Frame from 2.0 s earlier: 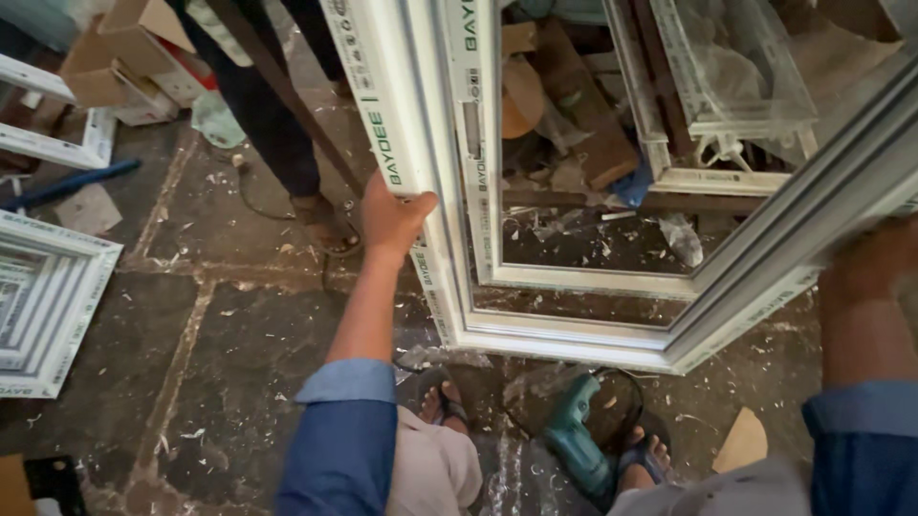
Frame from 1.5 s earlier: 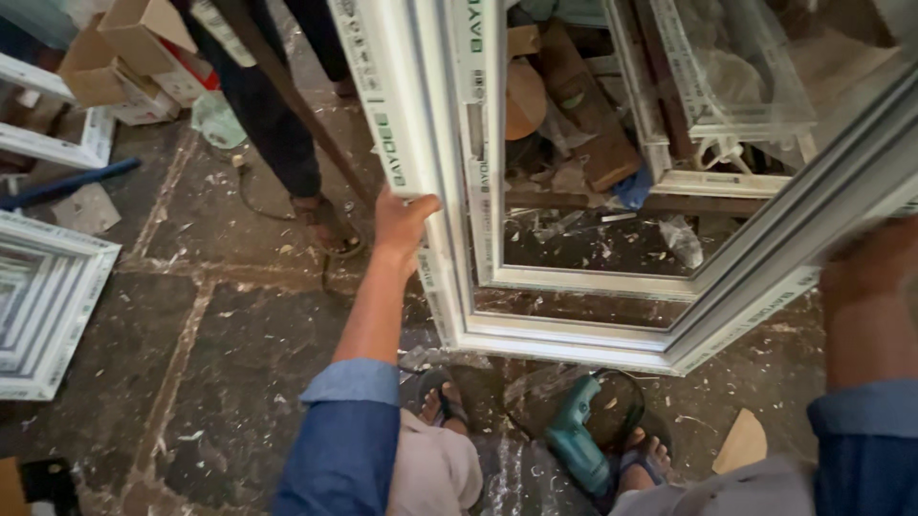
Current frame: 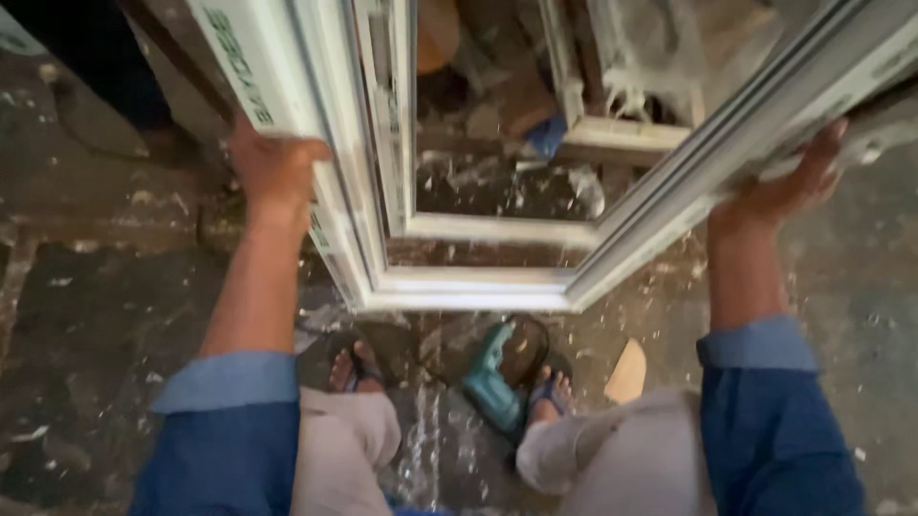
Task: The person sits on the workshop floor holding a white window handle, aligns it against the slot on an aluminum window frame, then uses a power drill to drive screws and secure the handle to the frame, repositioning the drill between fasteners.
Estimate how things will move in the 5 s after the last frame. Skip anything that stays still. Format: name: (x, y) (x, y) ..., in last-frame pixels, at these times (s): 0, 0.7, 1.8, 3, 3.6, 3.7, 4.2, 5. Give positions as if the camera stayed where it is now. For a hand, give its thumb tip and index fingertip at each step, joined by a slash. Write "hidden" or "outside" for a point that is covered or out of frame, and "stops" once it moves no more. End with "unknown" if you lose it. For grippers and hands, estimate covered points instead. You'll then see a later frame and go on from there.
white window frame with handle slot: (308, 165) (257, 152) (267, 181) stops
white window handle: (868, 143) (865, 183) (529, 217) (470, 231) (337, 106) (248, 125) (408, 366) (416, 390)
teal corded power drill: (492, 381) (492, 381) (492, 381) (492, 381) (492, 381) (492, 381) (492, 381) (490, 402)
left hand: (323, 146)/(282, 93) (238, 90)/(108, 53) (467, 175)/(465, 164) (469, 177)/(457, 170) (341, 129)/(329, 74) (263, 127)/(258, 79) (431, 336)/(429, 338) (450, 389)/(445, 384)
right hand: (834, 138)/(826, 107) outside/(862, 165) (509, 240)/(522, 237) (491, 259)/(476, 242) (507, 247)/(502, 222) (506, 240)/(498, 223) (486, 338)/(477, 327) (501, 402)/(493, 379)

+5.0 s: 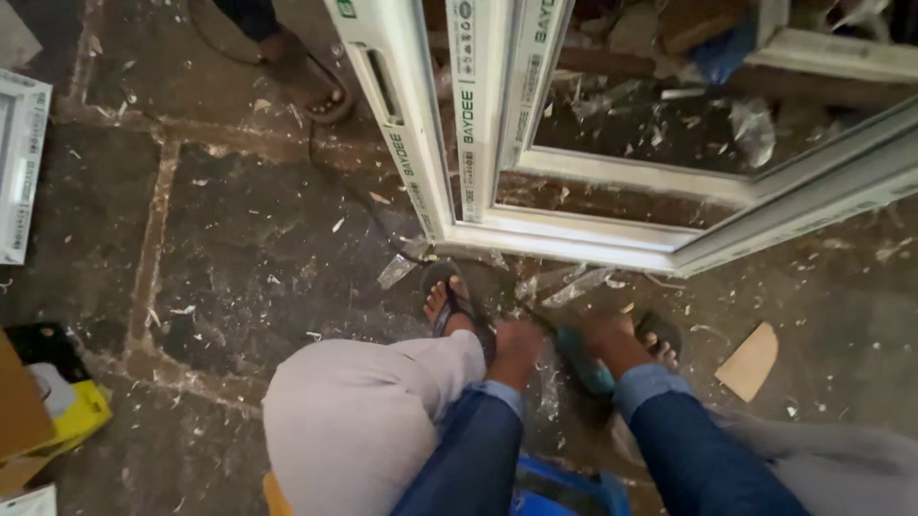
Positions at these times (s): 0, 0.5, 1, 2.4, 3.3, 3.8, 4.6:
teal corded power drill: (584, 361) (664, 224) (542, 326) (429, 267) stops
left hand: (542, 339)/(536, 332) (591, 161)/(559, 163) (560, 258)/(594, 219) (429, 224)/(450, 217) stops
right hand: (596, 364)/(590, 338) (687, 259)/(736, 210) (578, 322)/(631, 278) (487, 334)/(489, 273) (475, 327)/(486, 275) stops

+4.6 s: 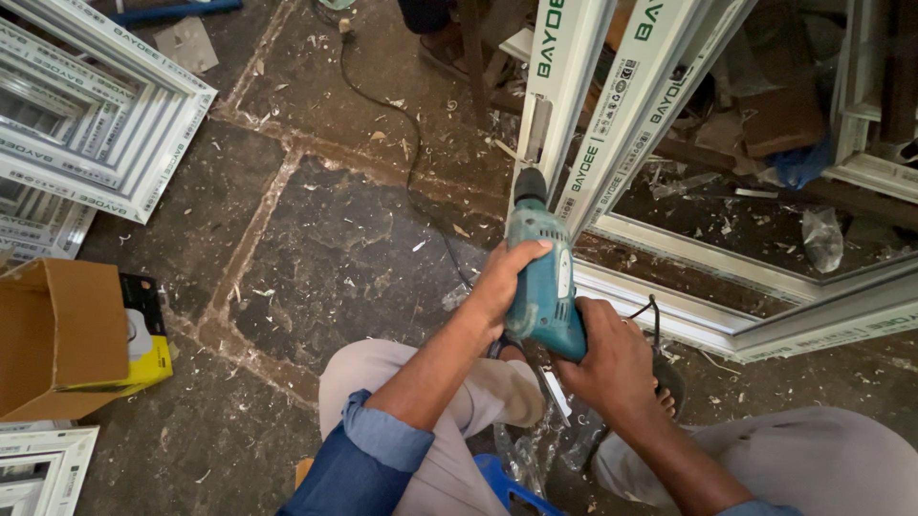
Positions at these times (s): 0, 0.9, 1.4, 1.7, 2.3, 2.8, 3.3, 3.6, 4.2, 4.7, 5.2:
left hand: (541, 243)/(552, 246) (541, 242)/(553, 243) (539, 241)/(551, 242) (540, 241)/(552, 244) (540, 241)/(551, 244) (540, 239)/(551, 243) (540, 241)/(553, 245) (539, 241)/(551, 242) (540, 249)/(544, 237) (518, 239)/(531, 242) (513, 230)/(529, 238)
right hand: (553, 345)/(574, 304) (551, 343)/(572, 304) (552, 345)/(572, 302) (553, 346)/(572, 304) (552, 344)/(572, 303) (553, 344)/(572, 303) (551, 347)/(572, 304) (550, 344)/(570, 303) (543, 347)/(570, 302) (524, 352)/(563, 297) (523, 354)/(561, 301)

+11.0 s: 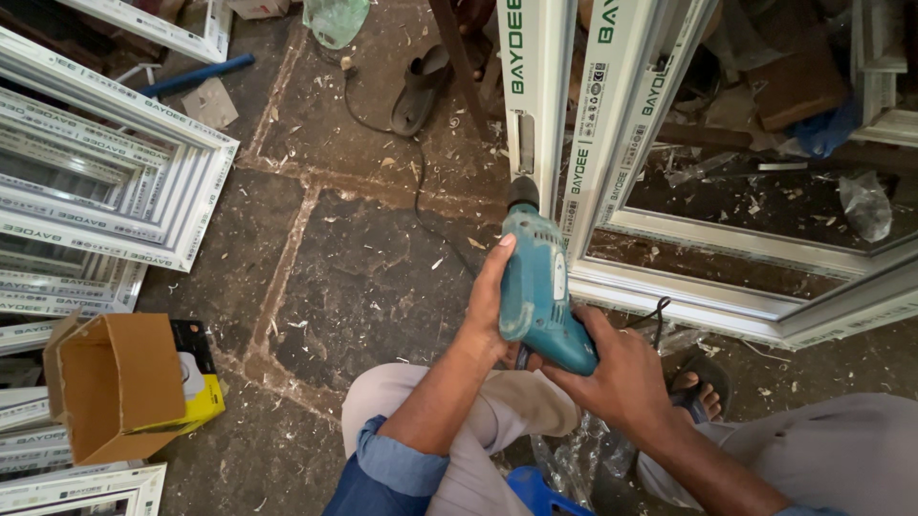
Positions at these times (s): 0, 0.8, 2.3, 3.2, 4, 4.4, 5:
left hand: (506, 240)/(546, 253) (528, 259)/(538, 253) (514, 246)/(539, 245) stops

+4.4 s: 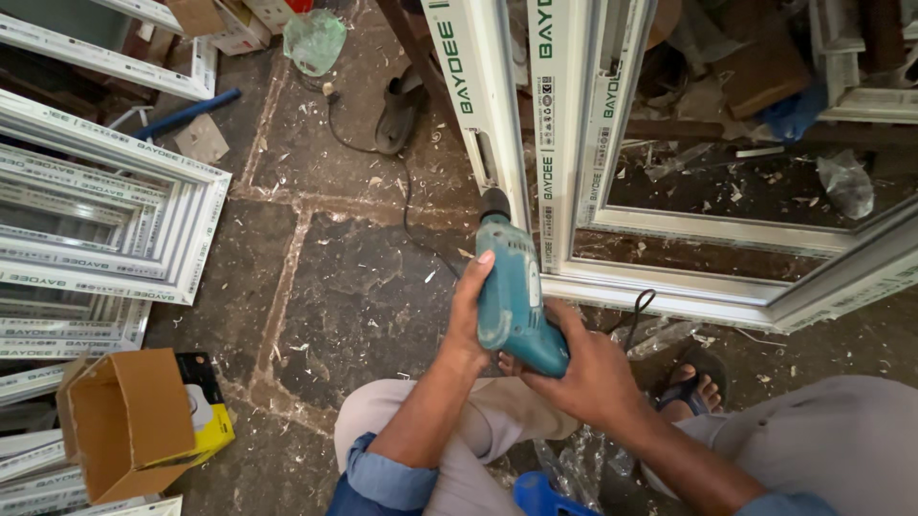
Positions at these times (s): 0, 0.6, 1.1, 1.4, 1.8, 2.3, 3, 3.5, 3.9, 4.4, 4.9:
teal corded power drill: (511, 292) (516, 294) (515, 293) (515, 292) (516, 293) (514, 291) (515, 292) (513, 291) (510, 289) (505, 288) (492, 291)
left hand: (485, 258)/(509, 254) (491, 259)/(512, 259) (490, 258)/(507, 257) (490, 259)/(508, 256) (490, 255)/(510, 254) (487, 254)/(508, 254) (488, 256)/(511, 253) (485, 253)/(510, 254) (483, 252)/(509, 249) (478, 247)/(504, 249) (465, 249)/(489, 250)
right hand: (521, 373)/(543, 300) (526, 387)/(539, 306) (527, 385)/(549, 299) (512, 372)/(548, 314) (508, 368)/(551, 335) (508, 366)/(548, 327) (509, 368)/(547, 324) (506, 367)/(550, 332) (501, 366)/(541, 322) (495, 368)/(538, 321) (485, 381)/(519, 327)

